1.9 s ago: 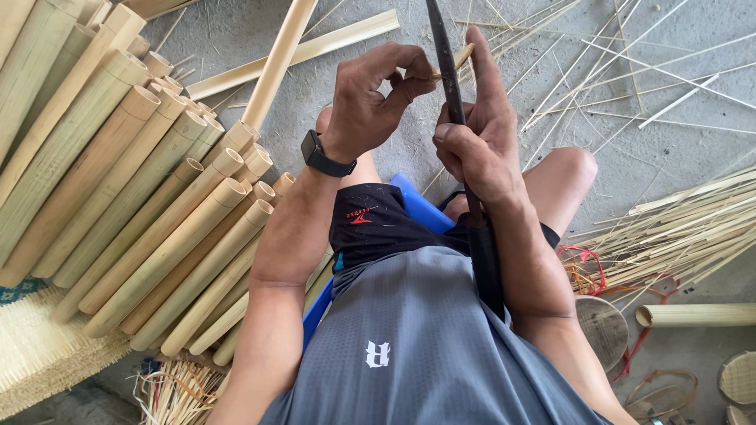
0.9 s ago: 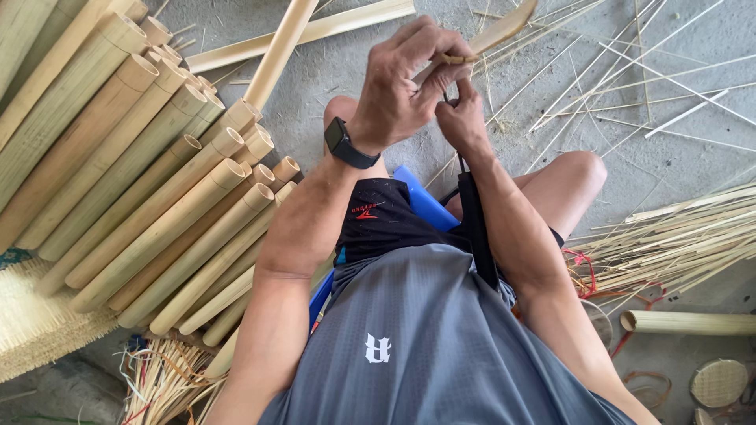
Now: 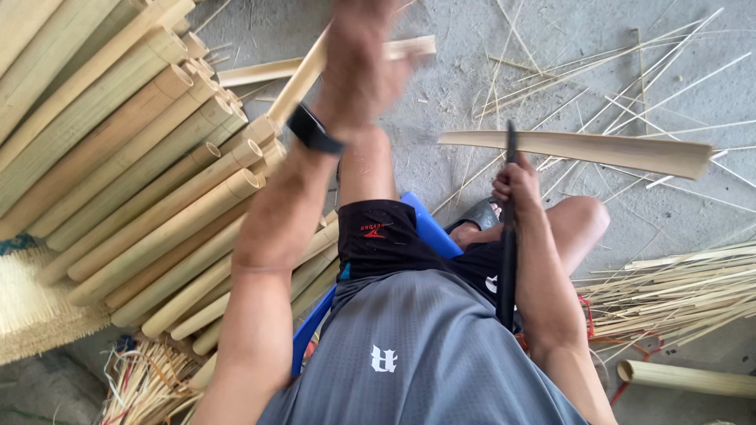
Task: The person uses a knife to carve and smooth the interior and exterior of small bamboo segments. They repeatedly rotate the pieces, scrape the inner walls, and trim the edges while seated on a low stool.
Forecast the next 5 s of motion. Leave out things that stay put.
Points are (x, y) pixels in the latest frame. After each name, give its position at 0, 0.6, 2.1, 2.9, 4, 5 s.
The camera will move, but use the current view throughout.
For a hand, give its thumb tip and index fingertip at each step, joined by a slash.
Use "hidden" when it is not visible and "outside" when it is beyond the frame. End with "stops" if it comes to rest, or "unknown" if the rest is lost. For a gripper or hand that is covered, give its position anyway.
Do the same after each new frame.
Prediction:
long dark knife: (509, 207) (433, 173) (484, 225) (478, 198) (561, 190) (516, 195)
wide bamboo slat with dark marks: (579, 149) (410, 70) (264, 61) (577, 48) (502, 107) (514, 141)
left hand: (435, 26)/outside (438, 57)/(421, 22) (190, 80)/(190, 76) (491, 44)/(485, 33) (503, 114)/(513, 102) (503, 138)/(517, 131)
right hand: (499, 169)/(503, 146) (423, 167)/(441, 114) (472, 190)/(477, 172) (467, 173)/(474, 159) (542, 199)/(567, 128) (507, 188)/(532, 120)

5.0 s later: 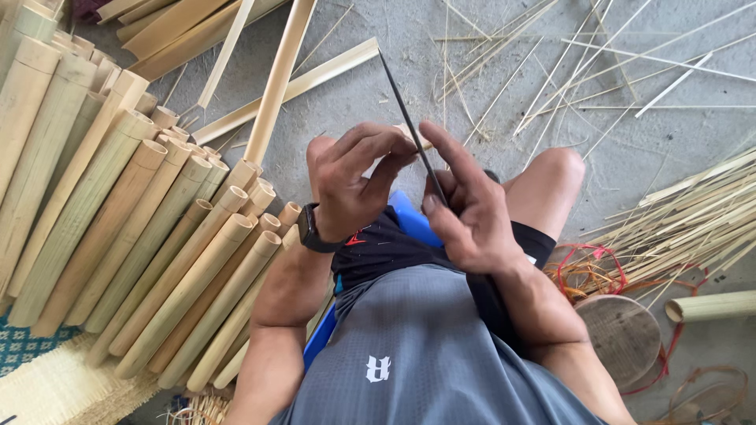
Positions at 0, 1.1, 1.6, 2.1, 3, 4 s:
long dark knife: (438, 189) (432, 182) (430, 174) (434, 178) (440, 151) (467, 160)
wide bamboo slat with dark marks: (413, 139) (420, 130) (418, 131) (424, 129) (435, 100) (453, 111)
left hand: (406, 139)/(409, 130) (409, 142)/(410, 127) (404, 145)/(401, 140) (414, 141)/(403, 126) (406, 112)/(415, 101) (439, 144)/(425, 105)
right hand: (429, 184)/(429, 113) (423, 185)/(440, 105) (421, 186)/(428, 100) (431, 190)/(449, 105) (432, 165)/(460, 75) (449, 168)/(475, 76)

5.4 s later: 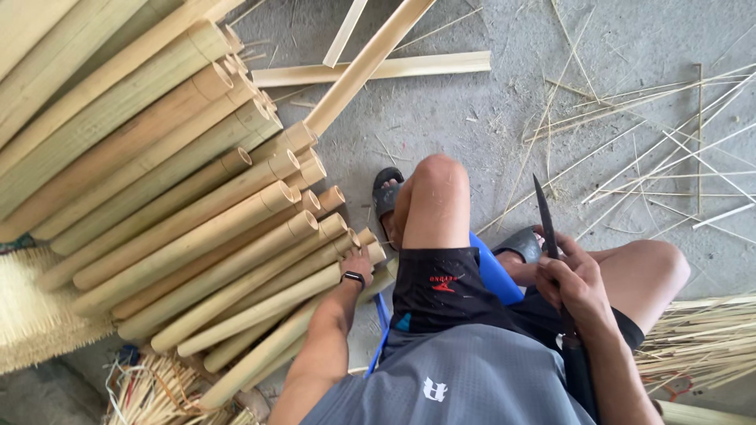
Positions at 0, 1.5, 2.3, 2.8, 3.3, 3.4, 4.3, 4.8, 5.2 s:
long dark knife: (555, 266) (691, 276) (709, 352) outside (744, 366) (739, 365) (661, 289) (736, 346) (650, 290)
bamboo tube section: (283, 300) (650, 249) (713, 232) (704, 258) (706, 268) (702, 266) (630, 235) (628, 189) (629, 190)
split bamboo half with loose fiber: hidden hidden (553, 120) (483, 89) (461, 98) (429, 69) (461, 293) stops
left hand: (370, 274)/(363, 239) (627, 279)/(676, 248) (607, 178)/(606, 153) (498, 93)/(474, 74) (535, 130)/(527, 89) (519, 113)/(516, 103) (569, 322)/(611, 236) (602, 192)/(615, 179) (620, 218)/(626, 197)
right hand: (541, 259)/(534, 230) (676, 257)/(696, 211) outside outside outside outside (634, 252)/(632, 215) outside/(738, 259) (632, 298)/(689, 215)

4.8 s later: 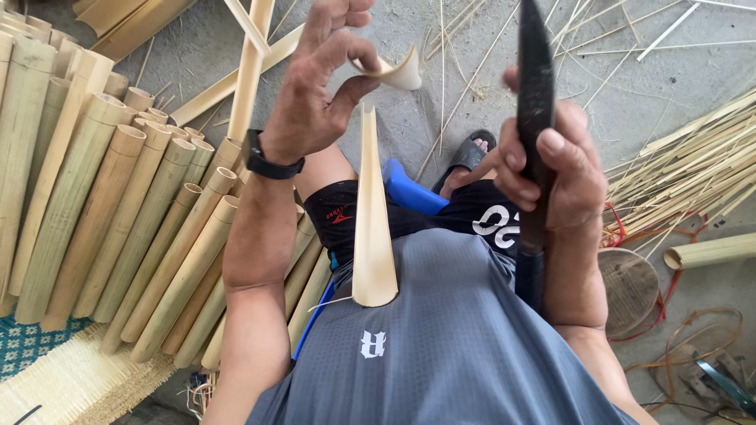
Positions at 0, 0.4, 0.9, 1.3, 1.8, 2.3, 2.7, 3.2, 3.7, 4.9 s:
long dark knife: (534, 165) (460, 151) (436, 160) (436, 181) (421, 137) (411, 146) (415, 156) (415, 165) (411, 156) (403, 136)
bamboo tube section: (396, 73) (395, 73) (383, 67) (382, 88) (374, 69) (373, 79) (378, 84) (378, 89) (362, 81) (349, 83)
left hand: (384, 86)/(372, 70) (411, 101)/(391, 81) (411, 108)/(402, 89) (410, 117)/(397, 102) (394, 100)/(383, 86) (387, 107)/(385, 89) (388, 113)/(389, 89) (385, 120)/(384, 91) (384, 109)/(381, 92) (359, 100)/(354, 88)
right hand: (549, 137)/(513, 86) (443, 166)/(459, 69) (432, 165)/(430, 77) (424, 177)/(411, 66) (414, 147)/(408, 72) (404, 153)/(401, 70) (405, 161)/(403, 75) (399, 173)/(409, 80) (404, 164)/(407, 74) (402, 142)/(398, 62)

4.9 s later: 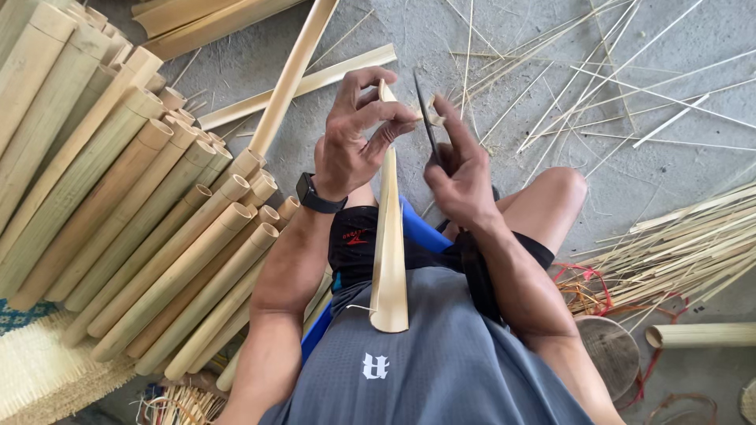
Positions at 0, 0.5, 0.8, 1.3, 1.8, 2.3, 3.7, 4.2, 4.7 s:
long dark knife: (439, 165) (439, 180) (438, 175) (438, 154) (439, 181) (449, 194) (431, 168) (438, 176) (438, 173)
bamboo tube section: (408, 109) (421, 117) (420, 114) (420, 103) (428, 117) (427, 126) (427, 117) (433, 107) (435, 105)
left hand: (412, 125)/(412, 114) (420, 140)/(427, 123) (424, 135)/(430, 120) (420, 125)/(421, 112) (422, 146)/(427, 126) (426, 151)/(427, 134) (417, 140)/(415, 128) (419, 135)/(419, 124) (418, 134)/(421, 120)
right hand: (437, 171)/(449, 99) (435, 183)/(460, 105) (431, 179)/(454, 99) (435, 164)/(443, 101) (435, 184)/(459, 101) (440, 195)/(463, 111) (423, 164)/(438, 89) (439, 181)/(468, 94) (435, 181)/(467, 96)

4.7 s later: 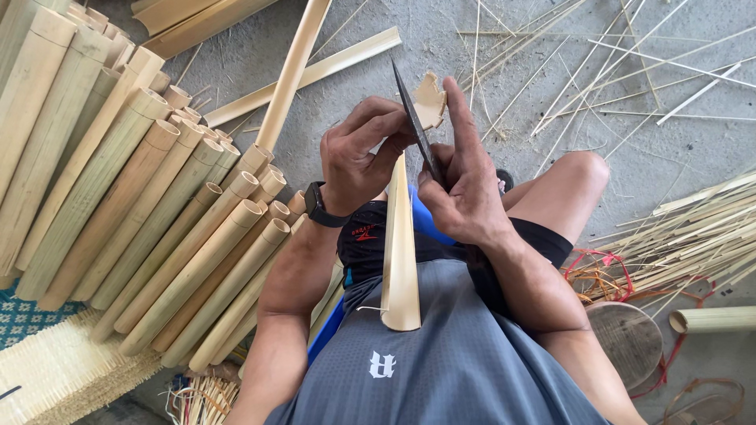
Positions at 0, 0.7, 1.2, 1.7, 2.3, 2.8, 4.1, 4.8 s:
long dark knife: (435, 171) (439, 148) (443, 170) (435, 170) (435, 137) (448, 161) (448, 165) (529, 211)
bamboo tube section: (428, 102) (429, 88) (433, 90) (424, 99) (423, 61) (424, 72) (402, 55) hidden
left hand: (412, 132)/(414, 118) (417, 122)/(416, 112) (418, 125)/(422, 108) (413, 131)/(414, 120) (410, 105)/(410, 97) (416, 111)/(409, 99) (401, 92)/(398, 83) outside
right hand: (433, 179)/(461, 89) (437, 158)/(449, 84) (441, 175)/(471, 82) (430, 189)/(456, 85) (430, 146)/(444, 69) (436, 168)/(461, 71) (435, 175)/(449, 71) (519, 184)/(524, 113)

